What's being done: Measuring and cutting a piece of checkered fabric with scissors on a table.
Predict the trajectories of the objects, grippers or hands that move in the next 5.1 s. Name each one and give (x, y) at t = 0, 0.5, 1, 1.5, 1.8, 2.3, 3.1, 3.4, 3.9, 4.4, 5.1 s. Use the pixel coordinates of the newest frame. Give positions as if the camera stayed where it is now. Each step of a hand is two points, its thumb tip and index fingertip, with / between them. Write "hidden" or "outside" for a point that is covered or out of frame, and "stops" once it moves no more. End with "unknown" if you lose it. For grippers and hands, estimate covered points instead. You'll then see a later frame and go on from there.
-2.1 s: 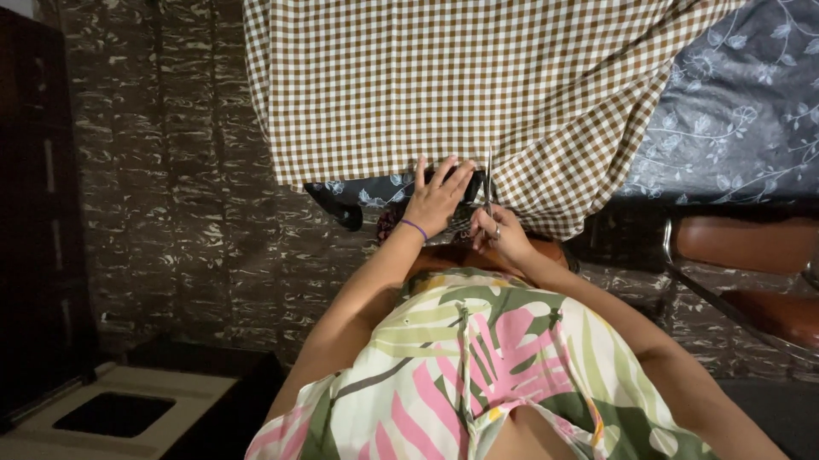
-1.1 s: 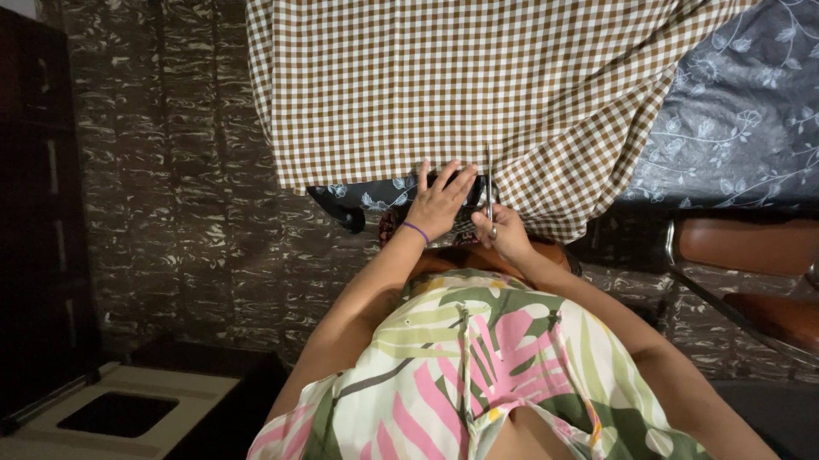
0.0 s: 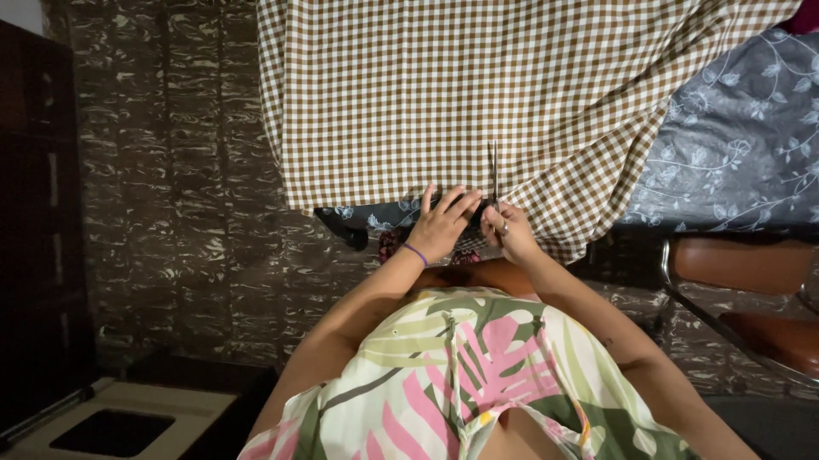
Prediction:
metal scissors: (495, 189) (495, 191) (495, 166) (494, 162) (494, 161) (497, 130) (496, 124) (498, 115) (497, 98) stops
right hand: (486, 203)/(485, 218) (478, 211)/(486, 221) (490, 180)/(487, 201) (483, 174)/(485, 192) (478, 177)/(480, 189) (491, 139)/(494, 159) (477, 141)/(482, 155) (488, 123)/(488, 143) (488, 107)/(495, 131) (488, 106)/(497, 131) (482, 103)/(487, 124)

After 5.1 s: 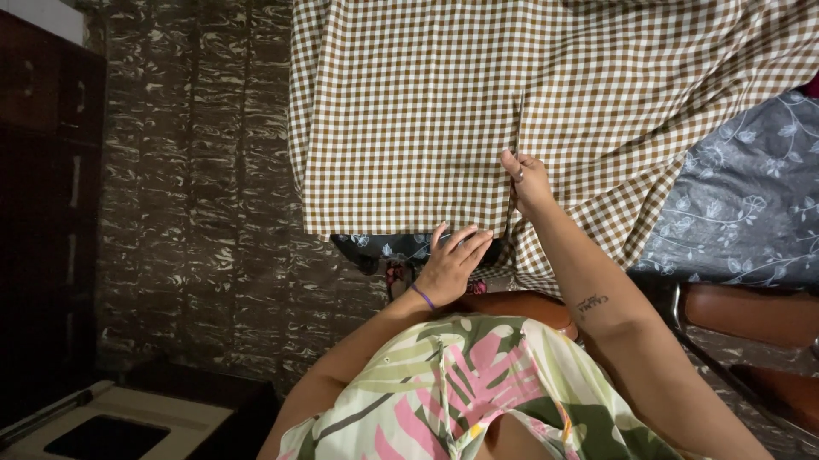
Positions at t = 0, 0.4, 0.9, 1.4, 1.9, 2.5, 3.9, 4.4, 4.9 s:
metal scissors: (517, 139) (516, 140) (518, 111) (518, 112) (519, 88) (517, 84) (519, 53) (521, 53) (522, 48)
right hand: (501, 147)/(504, 167) (496, 152)/(505, 168) (508, 117)/(510, 140) (498, 123)/(504, 138) (505, 93)/(504, 119) (503, 93)/(507, 114) (509, 56)/(506, 85) (507, 59)/(509, 84) (507, 54)/(511, 76)

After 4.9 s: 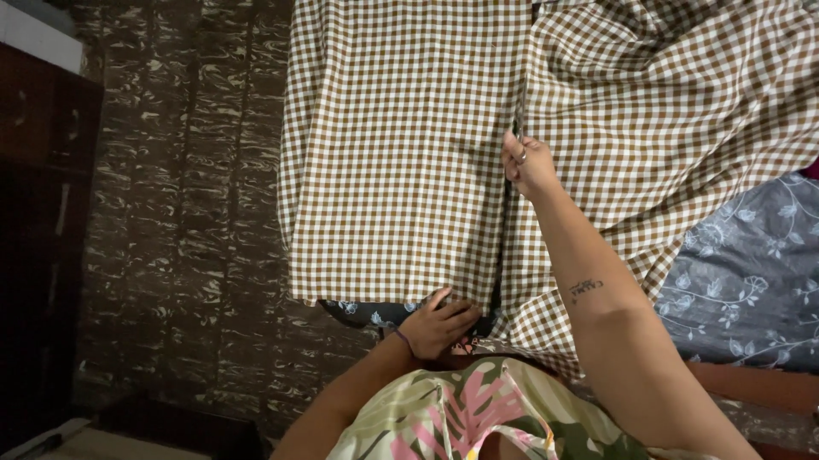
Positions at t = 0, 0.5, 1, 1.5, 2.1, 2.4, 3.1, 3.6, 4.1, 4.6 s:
metal scissors: (521, 123) (524, 101) (520, 101) (521, 94) (522, 70) (518, 68) (521, 71) (522, 68) (554, 180) (548, 243)
brown-and-white checkered fabric panel: (406, 146) (406, 146) (406, 146) (406, 146) (406, 146) (406, 146) (406, 146) (406, 146) (406, 146) (402, 115)
left hand: (469, 338)/(482, 318) (472, 347)/(481, 315) (472, 350)/(482, 315) (472, 348)/(481, 316) (469, 338)/(481, 312) (465, 334)/(479, 316) (463, 336)/(478, 318) (464, 337)/(479, 319) (468, 350)/(479, 312) (437, 310)/(436, 293)
right hand: (506, 128)/(510, 149) (516, 102)/(511, 128) (510, 102)/(509, 127) (511, 92)/(511, 123) (515, 69)/(509, 97) (508, 68)/(512, 97) (504, 73)/(510, 93) (502, 72)/(514, 88) (554, 216)/(560, 216) (569, 269)/(573, 272)

